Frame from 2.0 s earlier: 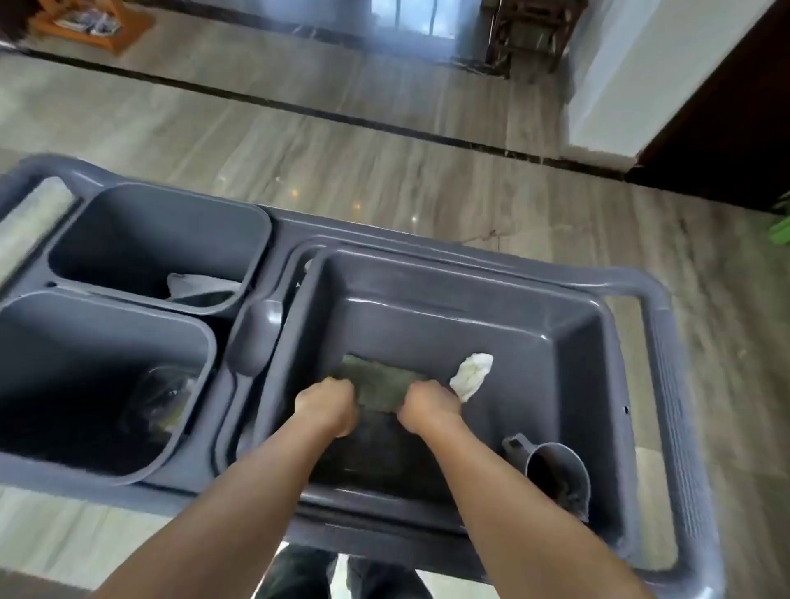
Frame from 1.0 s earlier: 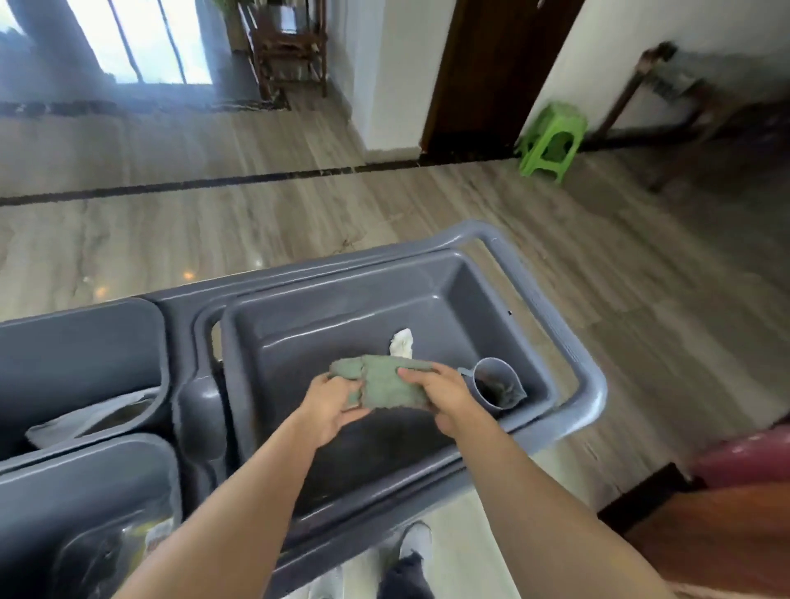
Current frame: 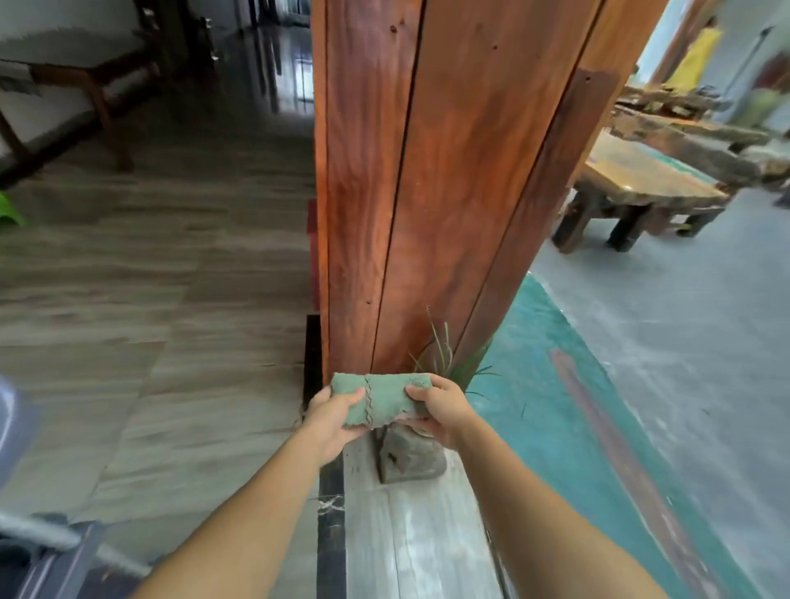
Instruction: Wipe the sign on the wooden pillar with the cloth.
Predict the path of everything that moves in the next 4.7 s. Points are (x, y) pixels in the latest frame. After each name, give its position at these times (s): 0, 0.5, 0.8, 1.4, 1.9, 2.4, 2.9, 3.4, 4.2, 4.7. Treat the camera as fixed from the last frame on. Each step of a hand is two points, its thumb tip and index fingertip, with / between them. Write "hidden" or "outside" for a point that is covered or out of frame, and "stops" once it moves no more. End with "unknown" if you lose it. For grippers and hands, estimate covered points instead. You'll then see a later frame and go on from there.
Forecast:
green cleaning cloth: (383, 399) (452, 339) (470, 205) outside outside outside outside outside outside outside
left hand: (365, 393)/(362, 383) (439, 332)/(435, 321) (456, 199)/(454, 190) outside outside outside outside outside outside outside
right hand: (406, 391)/(400, 386) (476, 338)/(471, 334) (497, 200)/(491, 198) outside outside outside outside outside outside outside

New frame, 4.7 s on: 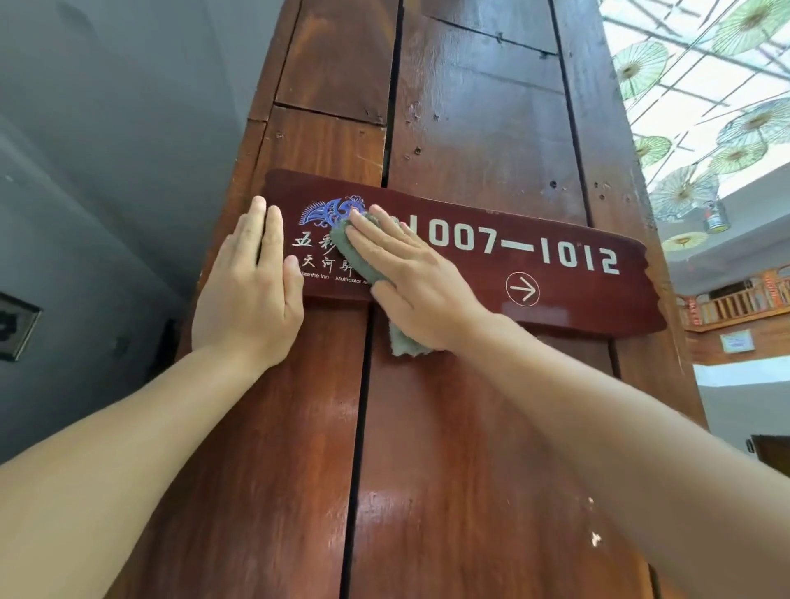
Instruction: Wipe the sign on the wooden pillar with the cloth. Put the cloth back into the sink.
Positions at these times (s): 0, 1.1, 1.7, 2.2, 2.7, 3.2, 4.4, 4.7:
green cleaning cloth: (377, 278) (314, 255) (391, 227) (380, 213) (318, 258) (360, 494) hidden hidden
left hand: (290, 255)/(267, 210) (276, 360)/(227, 300) (322, 414)/(281, 319) (319, 414)/(295, 327) (320, 415)/(291, 330) (317, 473)/(333, 511) unknown
right hand: (382, 282)/(351, 233) (285, 247)/(322, 190) (356, 195)/(387, 154) (349, 184)/(413, 161) (306, 251)/(329, 203) (361, 473)/(352, 423) unknown

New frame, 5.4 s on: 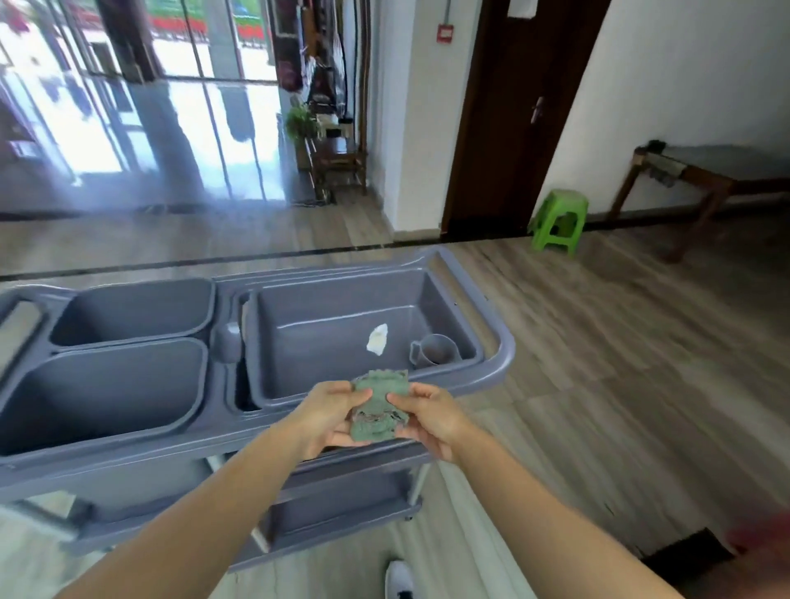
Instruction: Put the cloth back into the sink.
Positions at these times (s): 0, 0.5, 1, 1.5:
green cleaning cloth: (379, 405) (339, 305) (324, 333) (325, 365)
left hand: (373, 393)/(378, 397) (332, 298)/(335, 300) (315, 326)/(314, 334) (316, 364)/(310, 371)
right hand: (386, 400)/(382, 396) (346, 300)/(341, 299) (331, 328)/(326, 327) (333, 363)/(333, 364)

